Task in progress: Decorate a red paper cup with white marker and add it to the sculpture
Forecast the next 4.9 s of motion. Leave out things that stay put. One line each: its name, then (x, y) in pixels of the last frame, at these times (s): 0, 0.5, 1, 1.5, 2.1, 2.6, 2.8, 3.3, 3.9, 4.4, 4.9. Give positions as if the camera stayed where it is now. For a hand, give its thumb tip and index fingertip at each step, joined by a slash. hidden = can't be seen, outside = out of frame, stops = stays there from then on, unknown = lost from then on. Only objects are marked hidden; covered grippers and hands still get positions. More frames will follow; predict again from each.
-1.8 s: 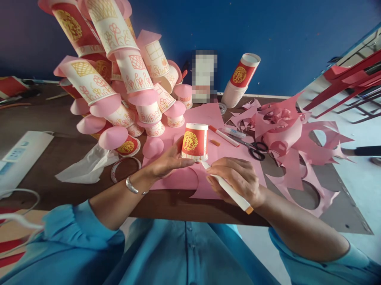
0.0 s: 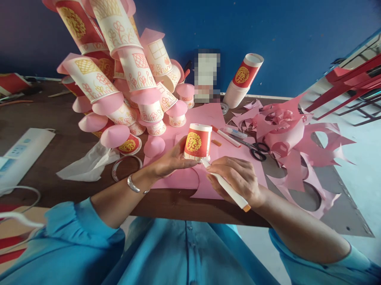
white marker with orange end: (227, 186) (227, 188) (228, 188) (232, 188) (235, 173) (224, 164) (220, 168) stops
left hand: (203, 164)/(208, 140) (203, 165)/(206, 140) (199, 165)/(206, 139) (201, 165)/(204, 138) (200, 163)/(201, 135) (193, 162)/(203, 143) (196, 169)/(205, 149) (196, 161)/(205, 142) (198, 164)/(207, 139) (202, 167)/(203, 146) (200, 166)/(204, 144)
right hand: (210, 174)/(206, 173) (210, 173)/(208, 176) (211, 174)/(209, 177) (213, 174)/(211, 173) (220, 167)/(212, 159) (211, 160)/(209, 158) (212, 163)/(205, 163) stops

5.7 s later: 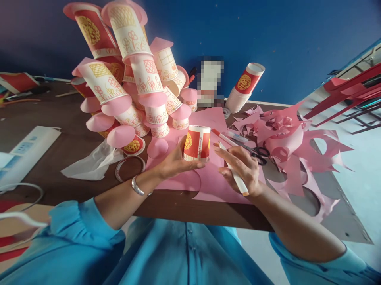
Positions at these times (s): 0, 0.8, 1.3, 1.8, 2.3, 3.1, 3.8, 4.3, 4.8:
red paper cup with gold emblem: (197, 144) (204, 150) (205, 152) (204, 149) (202, 150) (202, 149) (201, 147) (205, 151) (204, 150)
white marker with orange end: (234, 169) (235, 181) (229, 183) (236, 180) (237, 179) (240, 180) (236, 189) (228, 186) (226, 186)
left hand: (209, 166)/(207, 145) (216, 172)/(208, 149) (212, 174)/(200, 151) (218, 170)/(211, 153) (212, 172)/(209, 150) (212, 174)/(213, 149) (216, 170)/(211, 151) (214, 171)/(203, 147) (213, 170)/(203, 148)
right hand: (221, 169)/(214, 150) (218, 169)/(221, 168) (214, 172)/(216, 173) (218, 167)/(222, 167) (221, 164)/(224, 166) (222, 164)/(225, 166) (218, 175)/(220, 175) (214, 174)/(216, 174) (211, 176)/(214, 174)

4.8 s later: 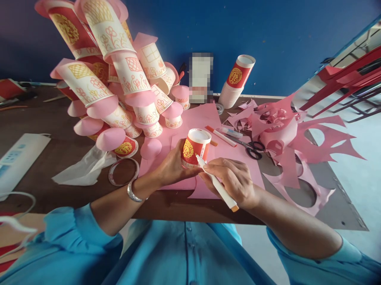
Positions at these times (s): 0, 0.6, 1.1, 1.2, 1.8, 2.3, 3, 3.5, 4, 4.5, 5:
white marker with orange end: (217, 184) (218, 184) (222, 181) (223, 180) (224, 178) (228, 188) (216, 184) (218, 182) (222, 178) (224, 178) (226, 188)
right hand: (203, 174)/(204, 173) (202, 174)/(204, 173) (207, 169)/(208, 169) (209, 167)/(209, 169) (210, 166)/(210, 168) (211, 172)/(212, 174) (204, 172)/(205, 172) (206, 169)/(206, 170) (210, 165)/(210, 165) (209, 165)/(211, 165) (212, 173)/(212, 175)

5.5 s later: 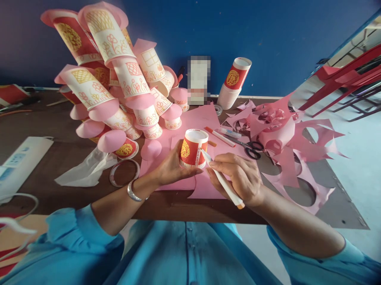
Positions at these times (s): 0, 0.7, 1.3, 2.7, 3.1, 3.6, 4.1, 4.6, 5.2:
white marker with orange end: (223, 180) (219, 182) (225, 185) (206, 160) (212, 165) (214, 175) (210, 185) (208, 184) (217, 177)
left hand: (208, 169)/(205, 149) (204, 166)/(199, 145) (203, 166)/(195, 145) (196, 161)/(200, 141) (187, 150)/(196, 141) (197, 160)/(195, 154) (206, 167)/(201, 148) (204, 165)/(202, 148) (200, 161)/(191, 159)
right hand: (210, 167)/(209, 168) (207, 169)/(207, 170) (210, 173)/(209, 171) (205, 163)/(200, 168) (208, 164)/(198, 167) (203, 177)/(190, 168) (202, 178)/(196, 179) (201, 176)/(197, 176) (207, 168)/(205, 167)

